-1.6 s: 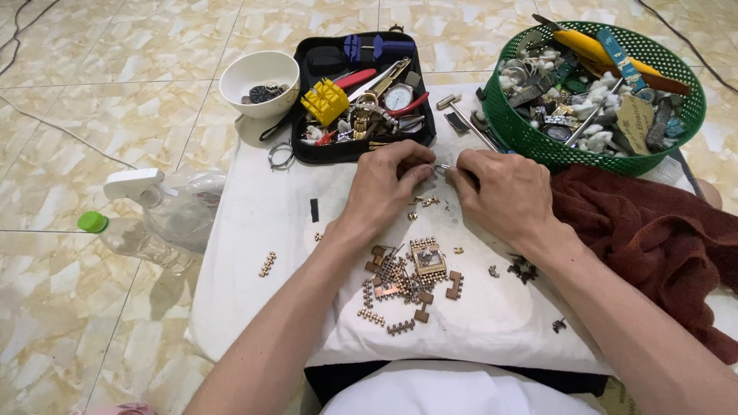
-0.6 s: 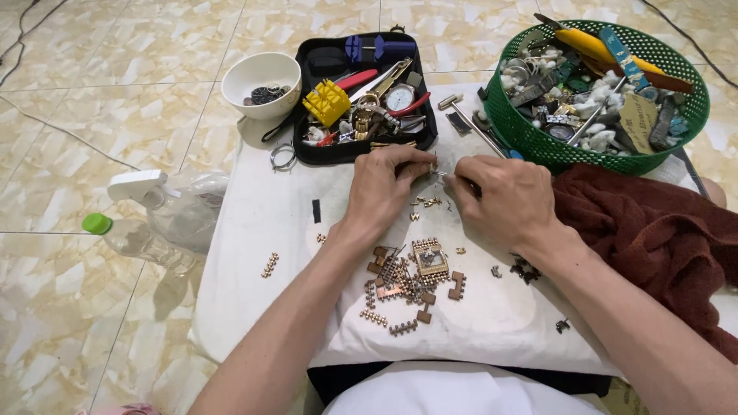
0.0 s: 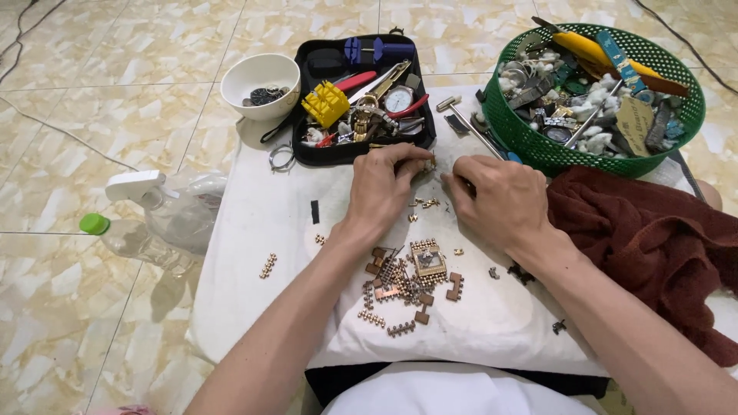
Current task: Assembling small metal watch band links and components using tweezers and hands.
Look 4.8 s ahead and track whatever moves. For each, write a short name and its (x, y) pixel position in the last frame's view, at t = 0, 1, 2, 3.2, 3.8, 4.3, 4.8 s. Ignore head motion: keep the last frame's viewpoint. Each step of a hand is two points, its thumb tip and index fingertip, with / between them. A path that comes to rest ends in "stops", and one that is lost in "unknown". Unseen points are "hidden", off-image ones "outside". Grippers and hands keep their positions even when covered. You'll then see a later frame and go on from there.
left hand: (418, 166)/(434, 157) (414, 172)/(429, 161) (429, 180)/(433, 175) (429, 179)/(430, 179) (430, 179)/(431, 179) (429, 179)/(422, 161) (437, 179)/(417, 174)

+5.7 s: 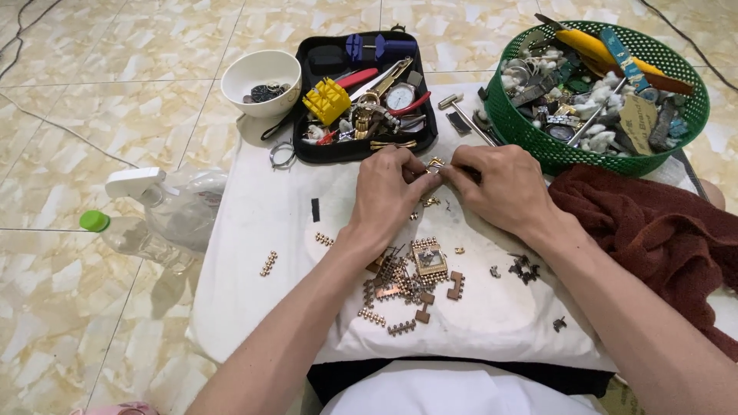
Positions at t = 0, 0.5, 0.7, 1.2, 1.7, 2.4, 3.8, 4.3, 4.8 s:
curved metal tweezers: (446, 164) (446, 164) (447, 163) (447, 163) (449, 161) (455, 157) (445, 147) (441, 153) (454, 159)
gold watch buckle: (435, 165) (433, 168) (436, 168) (436, 168) (438, 166) (435, 163) (358, 152) (357, 159) (357, 159)
left hand: (437, 184)/(422, 176) (431, 179)/(422, 176) (432, 179)/(422, 172) (414, 167)/(425, 135) (414, 165)/(422, 145) (432, 171)/(425, 161) (352, 158)/(349, 144) (415, 199)/(413, 195) (434, 200)/(433, 195)
right hand: (454, 167)/(460, 176) (457, 167)/(461, 177) (460, 166)/(465, 176) (458, 164)/(463, 174) (459, 161)/(463, 172) (473, 160)/(476, 169) (460, 151)/(456, 147) (447, 157)/(448, 145) (470, 152)/(469, 148)

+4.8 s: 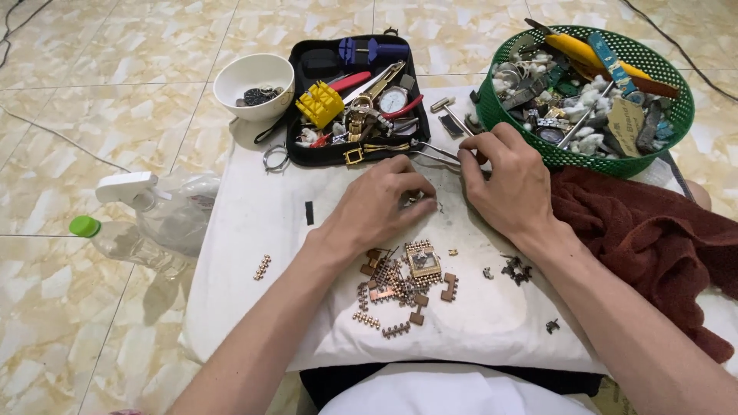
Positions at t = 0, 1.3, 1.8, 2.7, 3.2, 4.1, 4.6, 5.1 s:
short black strap piece: (309, 213) (309, 213) (310, 209) (399, 176) (454, 156) hidden hidden hidden
left hand: (431, 200)/(430, 196) (328, 132)/(338, 126) (326, 142)/(335, 138) (406, 174)/(423, 165) (419, 168)/(430, 161) (354, 170)/(360, 146) (344, 145)/(353, 130) (344, 145)/(351, 127)
right hand: (466, 153)/(465, 149) (350, 217)/(349, 211) (316, 223)/(320, 206) (433, 173)/(433, 161) (456, 165)/(447, 146) (451, 163)/(451, 154) (452, 153)/(453, 146) (450, 158)/(452, 148)

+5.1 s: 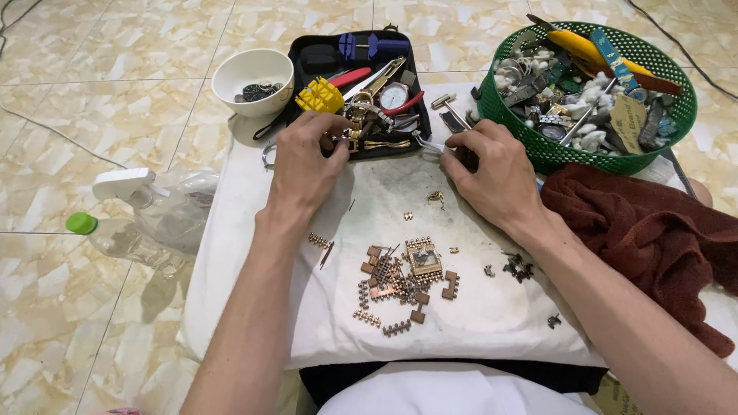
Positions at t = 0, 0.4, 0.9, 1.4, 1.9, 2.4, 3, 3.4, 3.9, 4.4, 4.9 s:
short black strap piece: hidden hidden (459, 147) (454, 157) (447, 158) (438, 165) (438, 166) (439, 164) stops
left hand: (342, 142)/(348, 124) (342, 145)/(353, 125) (418, 158)/(434, 149) (422, 160)/(429, 151) (423, 160)/(432, 154) (429, 166)/(434, 158) (433, 169)/(438, 158) (434, 170)/(436, 160) (432, 167)/(435, 157) (434, 172)/(436, 160) (431, 166)/(436, 164)
right hand: (448, 155)/(451, 145) (447, 158)/(450, 143) (464, 162)/(446, 133) (459, 171)/(451, 152) (454, 165)/(446, 149) (449, 166)/(440, 153) (440, 173)/(438, 152) (440, 173)/(438, 152) (440, 178)/(439, 155) (442, 171)/(439, 151) (447, 165)/(445, 147)

